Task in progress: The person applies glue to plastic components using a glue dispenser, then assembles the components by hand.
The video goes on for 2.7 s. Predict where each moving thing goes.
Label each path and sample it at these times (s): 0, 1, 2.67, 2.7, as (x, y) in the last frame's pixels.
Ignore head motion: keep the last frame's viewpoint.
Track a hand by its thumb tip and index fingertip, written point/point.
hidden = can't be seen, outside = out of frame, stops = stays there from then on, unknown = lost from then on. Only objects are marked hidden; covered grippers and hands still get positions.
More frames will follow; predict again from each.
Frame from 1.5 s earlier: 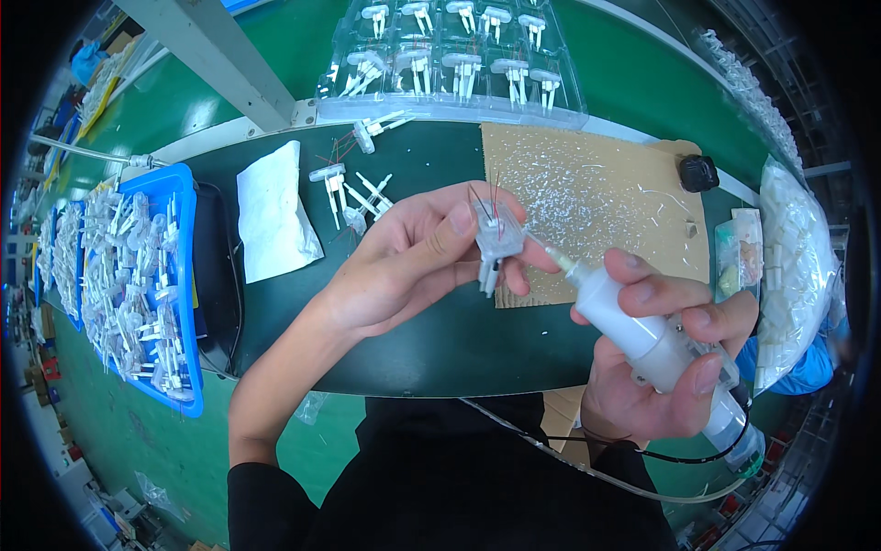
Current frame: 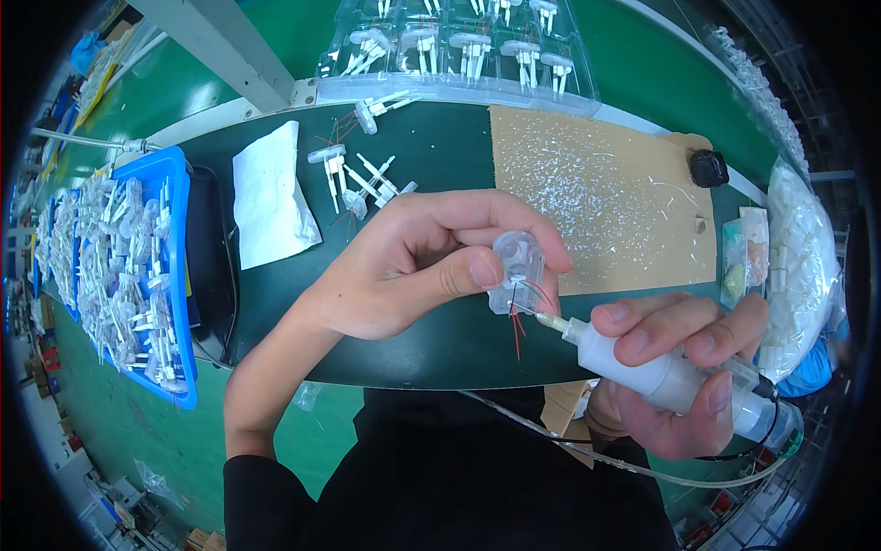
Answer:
clear and white plastic component with red wires: (516, 273) (517, 267) (439, 120) (431, 102)
white syringe glue dispenser: (666, 377) (666, 379) (694, 245) (690, 239)
left hand: (510, 267)/(548, 255) (511, 253)/(550, 246) (435, 125)/(454, 103) (422, 106)/(438, 82)
right hand: (737, 391)/(709, 339) (737, 391)/(710, 339) (681, 214)/(663, 191) (659, 206)/(648, 188)

